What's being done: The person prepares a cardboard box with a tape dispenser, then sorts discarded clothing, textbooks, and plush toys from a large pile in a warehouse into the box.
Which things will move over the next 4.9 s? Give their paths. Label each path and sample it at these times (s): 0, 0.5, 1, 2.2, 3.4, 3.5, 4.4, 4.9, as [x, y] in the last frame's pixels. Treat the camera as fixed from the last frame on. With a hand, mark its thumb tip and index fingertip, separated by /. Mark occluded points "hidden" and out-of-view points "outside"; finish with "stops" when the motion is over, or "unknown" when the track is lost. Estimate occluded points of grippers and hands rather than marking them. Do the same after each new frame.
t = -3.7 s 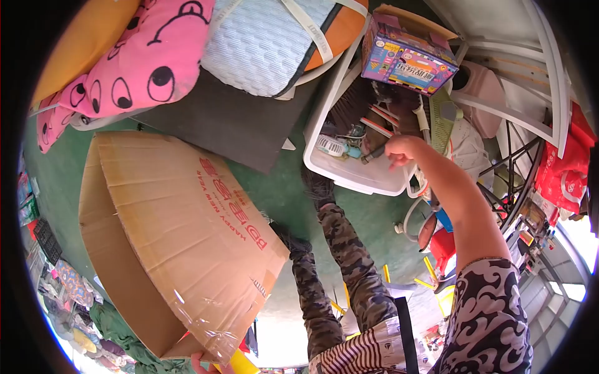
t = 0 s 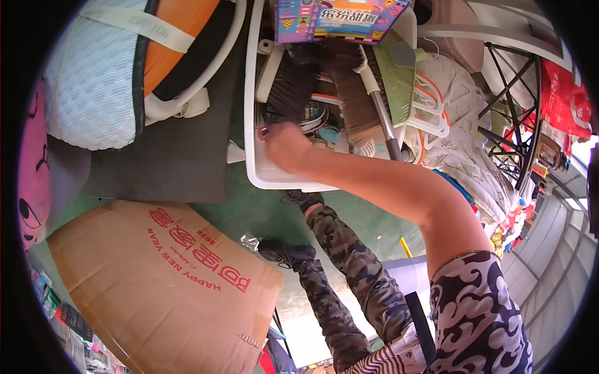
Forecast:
large open cardboard box: hidden hidden [170, 297] [155, 309] stops

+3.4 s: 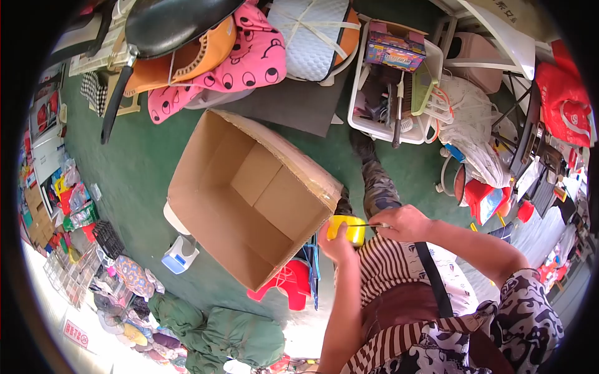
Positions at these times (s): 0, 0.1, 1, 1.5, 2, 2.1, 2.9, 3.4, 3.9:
yellow tape roll: [346, 230] [336, 247] [316, 271] [320, 276] [315, 272] [315, 273] [334, 267] [340, 267] [351, 261]
small knife: [373, 225] [364, 229] [294, 253] [286, 262] [293, 255] [293, 256] [300, 236] [347, 172] [385, 117]
left hand: [343, 226]/[326, 223] [330, 239]/[318, 231] [296, 259]/[297, 257] [298, 266]/[299, 264] [293, 264]/[296, 263] [293, 263]/[296, 263] [332, 262]/[329, 259] [334, 262]/[331, 260] [342, 258]/[340, 256]
right hand: [380, 230]/[373, 218] [371, 234]/[363, 225] [305, 254]/[308, 247] [293, 257]/[296, 253] [301, 259]/[309, 248] [299, 258]/[305, 248] [311, 237]/[315, 226] [406, 236]/[400, 232] [378, 136]/[382, 133]

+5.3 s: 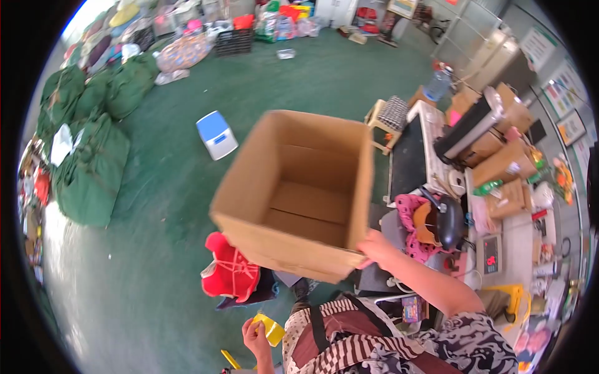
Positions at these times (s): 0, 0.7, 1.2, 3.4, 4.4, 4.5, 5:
large open cardboard box: [299, 194] [252, 143] [232, 173] stops
yellow tape roll: [268, 330] [341, 227] [416, 131] [449, 62] [417, 29] [421, 30] [439, 37]
left hand: [262, 324]/[261, 322] [338, 222]/[336, 218] [414, 129]/[412, 123] [357, 63]/[354, 67] [418, 28]/[419, 30] [421, 30]/[423, 31] [436, 37]/[441, 39]
right hand: [357, 245]/[352, 237] [339, 173]/[330, 159] [418, 136]/[409, 138] [449, 62]/[447, 62] [418, 30]/[421, 30] [422, 30]/[425, 28] [439, 38]/[442, 39]

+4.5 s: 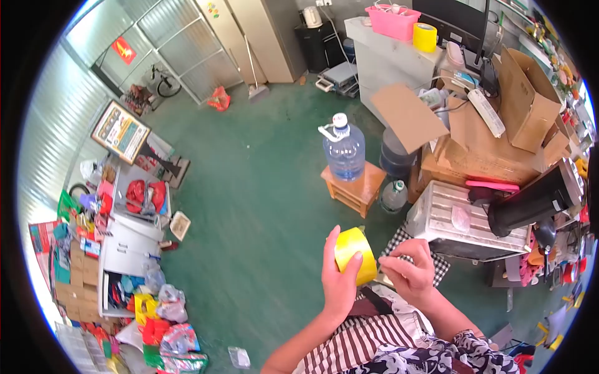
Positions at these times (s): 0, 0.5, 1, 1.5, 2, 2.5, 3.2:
yellow tape roll: [356, 255] [363, 165] [377, 126] [391, 73] hidden hidden hidden
left hand: [358, 255]/[339, 232] [372, 183]/[364, 153] [381, 140]/[390, 114] [397, 69]/[398, 52] unknown
right hand: [383, 266]/[385, 256] [381, 173]/[384, 157] [406, 152]/[436, 138] [454, 310]/[463, 314] unknown

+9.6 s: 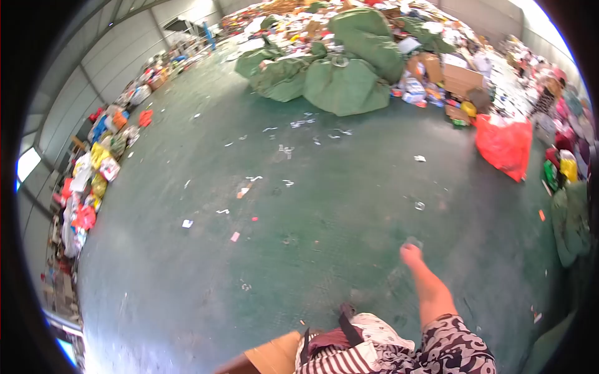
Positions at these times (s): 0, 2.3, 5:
right hand: [403, 254]/[402, 253] [223, 93]/[225, 95] [204, 61]/[204, 62]

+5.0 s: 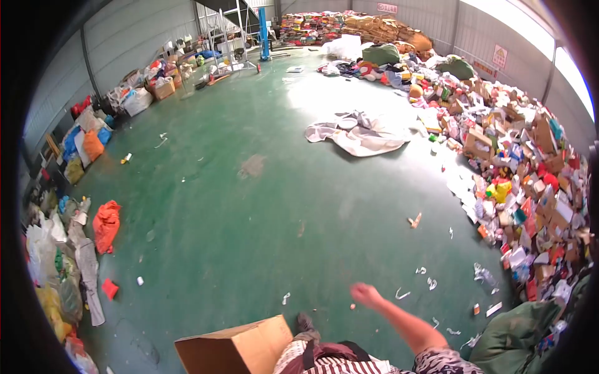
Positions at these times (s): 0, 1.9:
large open cardboard box: [236, 349] [267, 89]
left hand: outside [277, 96]/[275, 98]
right hand: [356, 297]/[355, 296] [291, 90]/[287, 89]

